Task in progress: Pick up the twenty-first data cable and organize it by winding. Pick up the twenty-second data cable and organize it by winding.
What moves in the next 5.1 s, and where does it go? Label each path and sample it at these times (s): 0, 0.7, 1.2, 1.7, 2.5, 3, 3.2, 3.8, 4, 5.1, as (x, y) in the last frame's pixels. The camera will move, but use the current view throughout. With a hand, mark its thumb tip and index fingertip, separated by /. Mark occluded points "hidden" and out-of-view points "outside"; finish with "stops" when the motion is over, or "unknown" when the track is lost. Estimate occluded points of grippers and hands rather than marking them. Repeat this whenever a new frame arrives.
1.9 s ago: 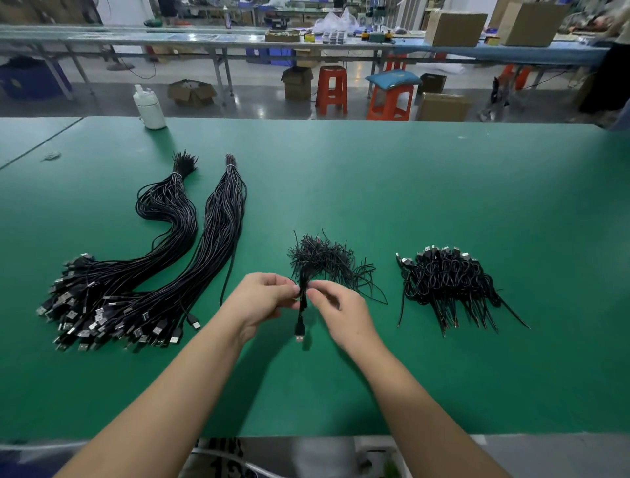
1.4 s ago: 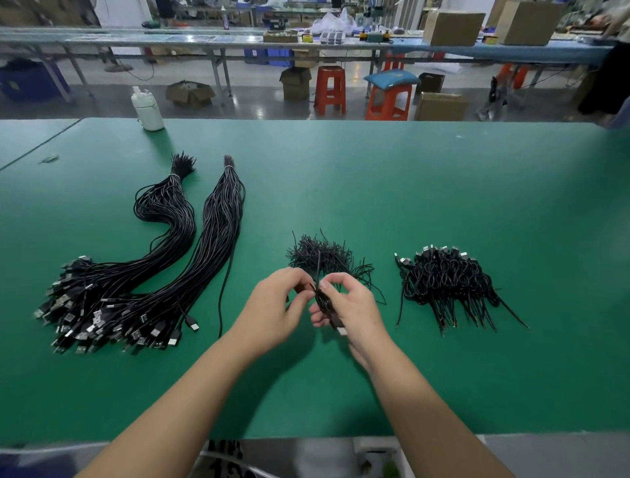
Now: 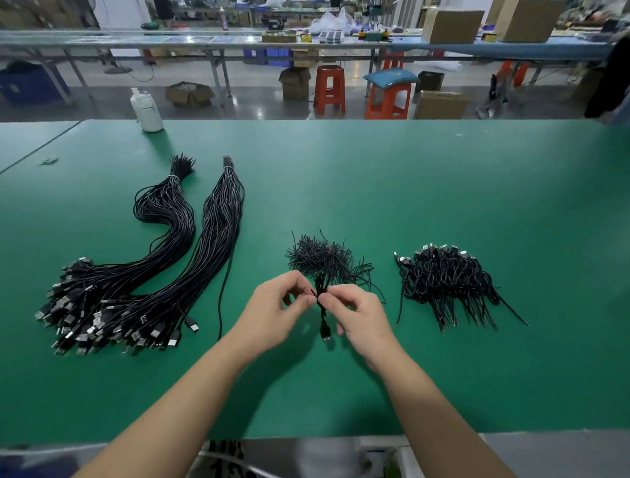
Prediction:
black USB cable: (322, 299) (333, 290) (330, 305) (339, 310) (399, 284) stops
black USB cable: (226, 276) (226, 276) (226, 276) (226, 276) (226, 276) (226, 276) (226, 276) (230, 270) (231, 272) (256, 272)
black twist tie: (315, 294) (323, 292) (332, 304) (339, 308) hidden hidden hidden hidden hidden hidden
left hand: (311, 297)/(311, 299) (319, 295)/(320, 297) (325, 298)/(329, 300) (325, 308)/(307, 283) (268, 302)/(261, 288) (268, 301)/(260, 287) (268, 303)/(261, 290) (222, 303)/(226, 288) (239, 304)/(253, 306) (271, 315)/(283, 292)
right hand: (321, 296)/(319, 292) (329, 302)/(326, 289) (333, 297)/(322, 312) (333, 310)/(333, 312) (391, 281)/(410, 287) (350, 276)/(353, 283) (326, 307)/(325, 312) stops

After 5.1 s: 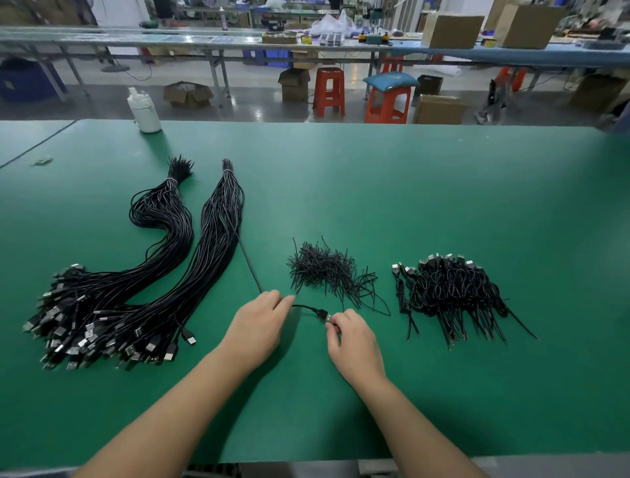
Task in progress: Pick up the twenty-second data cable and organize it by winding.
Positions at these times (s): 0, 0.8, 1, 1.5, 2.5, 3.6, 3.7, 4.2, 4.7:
black USB cable: (258, 284) (256, 329) (257, 336) (276, 321) (307, 352) (294, 326) (291, 329) (300, 315) (313, 326)
left hand: (272, 328)/(285, 304) (320, 325)/(315, 328) (327, 333)/(316, 337) (329, 327)/(341, 326) (300, 307)/(316, 311) (298, 289)/(316, 313) (308, 328)/(310, 357) (303, 283)/(323, 291) (333, 307)/(345, 332)
right hand: (329, 322)/(329, 329) (341, 318)/(338, 328) (337, 321)/(340, 326) (336, 300)/(330, 296) (317, 316)/(328, 347) (318, 313)/(333, 341) (324, 307)/(333, 334) (306, 331)/(301, 350) (300, 347)/(308, 336)

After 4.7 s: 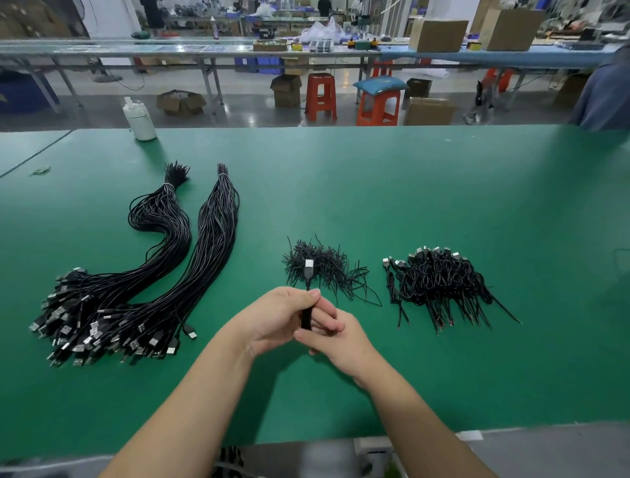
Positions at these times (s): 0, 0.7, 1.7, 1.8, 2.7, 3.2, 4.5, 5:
black USB cable: (307, 313) (312, 297) (329, 301) (334, 302) (316, 308) (312, 308) (310, 318) (330, 314)
black twist tie: hidden hidden hidden hidden (290, 294) (309, 316) (310, 317) (322, 305)
left hand: (325, 295)/(336, 317) (313, 293)/(311, 315) (314, 301)/(312, 300) (297, 284)/(290, 285) (280, 302)/(283, 300) (302, 323)/(300, 326) (310, 322)/(310, 326) (319, 299)/(316, 303)
right hand: (295, 334)/(303, 325) (311, 329)/(310, 309) (328, 309)/(328, 327) (333, 308)/(335, 328) (315, 315)/(316, 332) (314, 316)/(314, 334) (309, 323)/(319, 327) (324, 297)/(313, 315)

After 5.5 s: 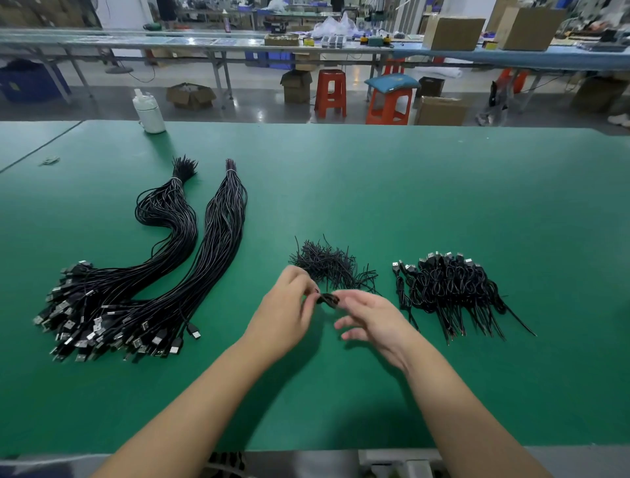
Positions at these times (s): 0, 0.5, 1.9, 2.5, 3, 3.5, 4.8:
black USB cable: (328, 300) (333, 309) (331, 305) (323, 305) (324, 294) (334, 306) (376, 286)
black twist tie: (320, 297) (326, 295) (326, 298) (321, 292) (315, 287) (331, 296) (375, 285)
left hand: (313, 293)/(313, 294) (312, 312)/(316, 305) (320, 297)/(320, 298) (297, 304)/(310, 298) (309, 287)/(309, 292) (317, 310)/(320, 306) (293, 294)/(286, 284)
right hand: (341, 301)/(330, 298) (329, 292)/(330, 282) (333, 298)/(324, 292) (322, 291)/(320, 286) (324, 304)/(316, 286) (331, 288)/(331, 310) (371, 284)/(379, 287)

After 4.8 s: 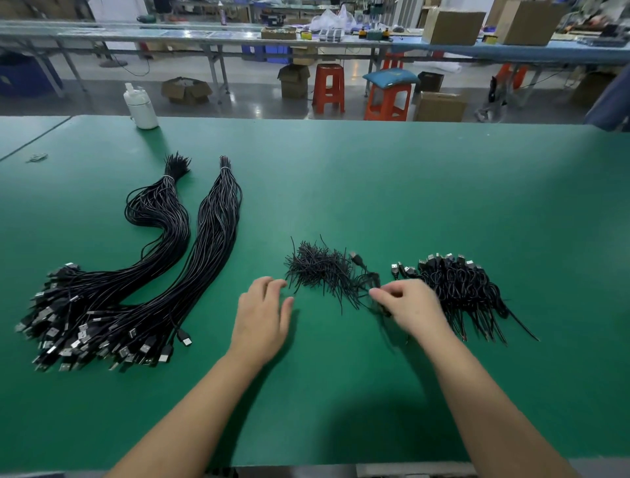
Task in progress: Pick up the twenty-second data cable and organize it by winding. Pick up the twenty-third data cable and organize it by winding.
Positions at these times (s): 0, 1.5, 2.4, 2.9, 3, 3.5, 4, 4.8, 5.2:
black USB cable: (374, 291) (401, 296) stops
black USB cable: hidden (180, 320) (266, 295) (268, 301) (266, 297) (241, 283) (295, 316) (285, 305) (279, 322)
left hand: (288, 299)/(281, 288) (170, 336)/(184, 321) (297, 318)/(297, 317) (247, 285)/(236, 260) (243, 282)/(227, 262) (232, 263)/(214, 251) (281, 254)/(300, 260) (255, 238)/(297, 238) (294, 321)/(288, 351)
right hand: (369, 289)/(377, 291) (327, 320)/(324, 329) (307, 339)/(303, 309) (304, 297)/(292, 311) (292, 301)/(280, 315) (234, 323)/(229, 351) (308, 265)/(296, 285) (287, 303)/(295, 338) (296, 305)/(299, 326)

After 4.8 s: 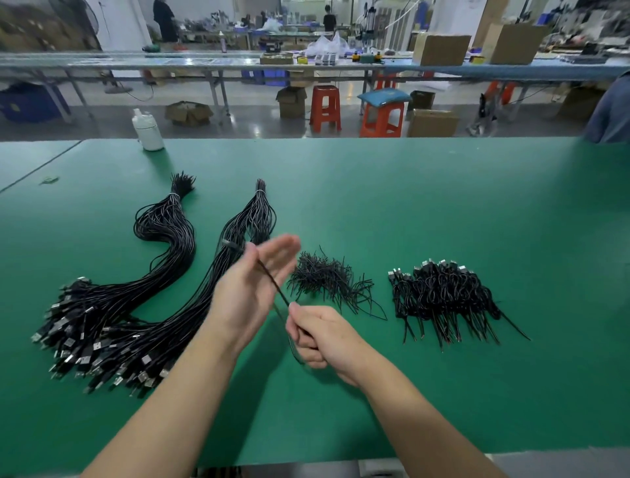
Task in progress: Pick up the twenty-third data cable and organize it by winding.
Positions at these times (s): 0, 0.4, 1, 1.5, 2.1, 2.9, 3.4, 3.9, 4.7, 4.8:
black USB cable: (287, 306) (283, 323) (286, 325) (295, 314) (300, 307) (315, 311) (334, 307) (353, 311) (342, 319) (342, 319)
left hand: (260, 245)/(297, 244) (296, 323)/(291, 351) (291, 309)/(293, 335) (300, 301)/(307, 333) (305, 271)/(319, 282) (333, 310)/(318, 320) (330, 307)/(331, 305) (319, 292)/(316, 298) (318, 325)/(324, 322) (326, 325)/(333, 325)
right hand: (290, 304)/(297, 336) (298, 307)/(301, 326) (301, 300)/(307, 323) (308, 294)/(313, 319) (300, 326)/(295, 328) (329, 327)/(323, 326) (333, 315)/(330, 329) (351, 318)/(352, 338) (341, 326)/(340, 340) (341, 326)/(338, 333)

